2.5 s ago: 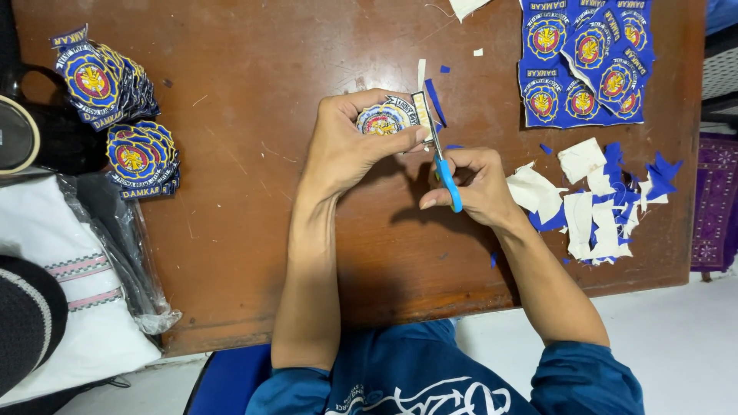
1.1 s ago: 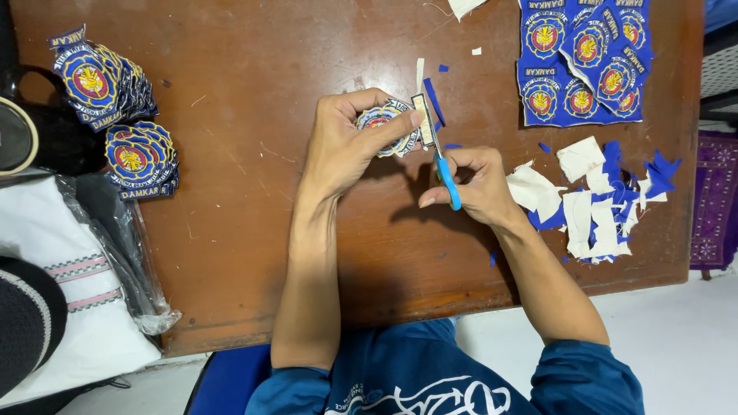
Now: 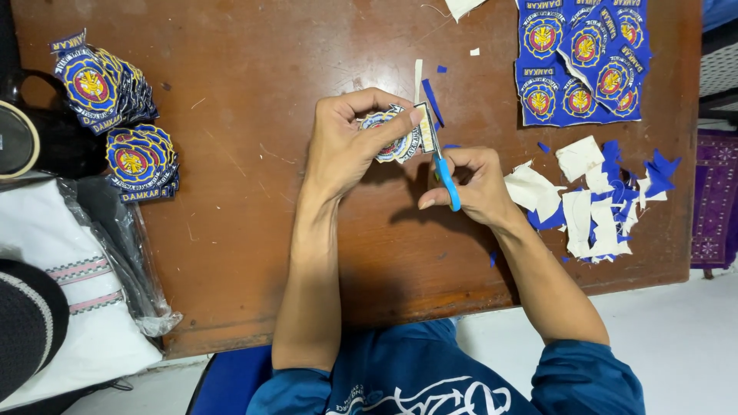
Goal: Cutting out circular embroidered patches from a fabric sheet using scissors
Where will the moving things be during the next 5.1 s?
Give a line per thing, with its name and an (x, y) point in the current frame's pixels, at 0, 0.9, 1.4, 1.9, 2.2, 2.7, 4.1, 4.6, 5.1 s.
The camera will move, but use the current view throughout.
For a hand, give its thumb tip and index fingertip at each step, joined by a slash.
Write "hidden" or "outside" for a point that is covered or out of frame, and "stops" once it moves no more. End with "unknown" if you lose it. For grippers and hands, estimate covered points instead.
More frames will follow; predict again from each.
embroidered DAMKAR patch: (393, 131) (400, 135) (403, 138) (403, 140) (405, 141) (403, 142) (402, 141) (400, 140) (395, 131)
blue-handled scissors: (442, 159) (444, 156) (445, 156) (446, 158) (446, 157) (445, 157) (445, 156) (443, 156) (456, 145)
left hand: (420, 119)/(414, 108) (430, 123)/(425, 110) (431, 125)/(426, 112) (433, 128)/(430, 115) (433, 128)/(430, 115) (432, 128)/(429, 116) (432, 124)/(428, 112) (430, 126)/(426, 112) (424, 116)/(419, 99)
right hand: (414, 199)/(445, 193) (411, 193)/(444, 190) (404, 193)/(439, 188) (418, 194)/(442, 181) (415, 193)/(443, 185) (416, 194)/(442, 184) (415, 190)/(440, 182) (415, 192)/(440, 184) (426, 182)/(437, 161)

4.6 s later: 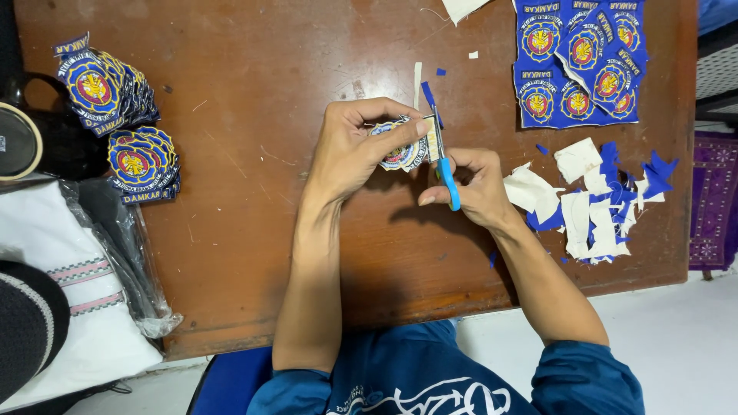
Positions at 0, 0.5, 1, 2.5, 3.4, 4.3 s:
embroidered DAMKAR patch: (400, 142) (395, 133) (444, 118) (397, 108) (393, 101) (390, 101)
blue-handled scissors: (443, 158) (456, 146) (535, 106) (455, 157) stops
left hand: (430, 128)/(426, 114) (424, 118)/(418, 101) (460, 146)/(471, 137) (432, 119)/(415, 109) (429, 111)/(413, 99) (425, 109)/(409, 101)
right hand: (414, 194)/(440, 186) (425, 183)/(436, 162) (485, 127)/(497, 130) (435, 201)/(458, 186) (428, 199)/(465, 188) (429, 200)/(465, 187)

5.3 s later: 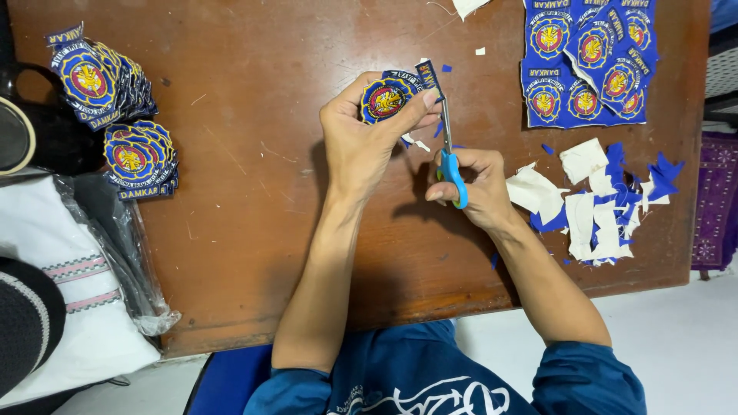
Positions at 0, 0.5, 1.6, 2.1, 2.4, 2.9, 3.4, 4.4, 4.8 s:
embroidered DAMKAR patch: (398, 95) (387, 90) (429, 117) (422, 87) (426, 86) (440, 102) (440, 101) (455, 103) (459, 102)
blue-handled scissors: (450, 154) (490, 124) (491, 133) (474, 143) (471, 156) (454, 167) stops
left hand: (431, 98)/(417, 89) (419, 92)/(411, 98) (449, 122)/(438, 109) (424, 118)/(414, 97) (419, 117)/(408, 86) (422, 122)/(411, 87) (420, 118)/(414, 97) (430, 119)/(422, 100) (431, 118)/(424, 100)
right hand: (426, 192)/(454, 196) (448, 148)/(495, 158) (452, 162)/(489, 159) (447, 181)/(486, 176) (452, 202)/(483, 185) (443, 214)/(472, 201) (442, 213)/(473, 200) (440, 213)/(467, 198) (442, 211)/(467, 198)

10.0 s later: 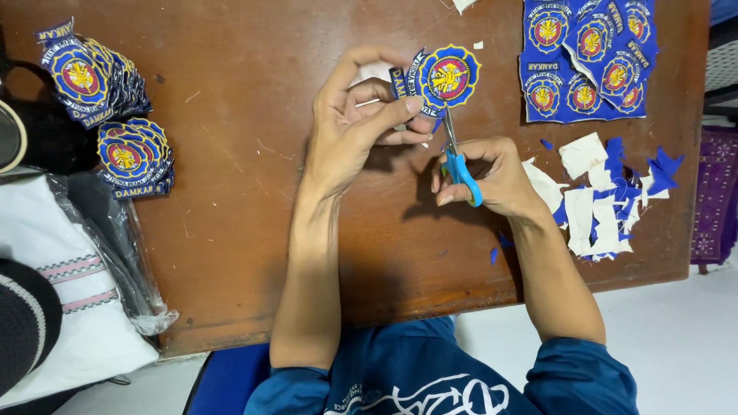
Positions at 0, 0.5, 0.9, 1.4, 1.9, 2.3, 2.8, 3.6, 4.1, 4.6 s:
embroidered DAMKAR patch: (438, 80) (440, 95) (401, 100) (408, 118) (420, 136) stops
left hand: (419, 104)/(404, 63) (422, 151)/(437, 97) (415, 102)/(402, 89) (421, 112)/(410, 109) (434, 126)/(422, 112) (435, 129)/(424, 113) (437, 128)/(424, 109) (442, 124)/(427, 108) stops
right hand: (435, 201)/(446, 187) (442, 190)/(449, 188) (435, 194)/(474, 186) (436, 196)/(474, 177) (429, 211)/(453, 188) (431, 215)/(451, 189) (418, 215)/(436, 191) (412, 207)/(436, 192) (412, 200)/(442, 191) (413, 204)/(445, 191)

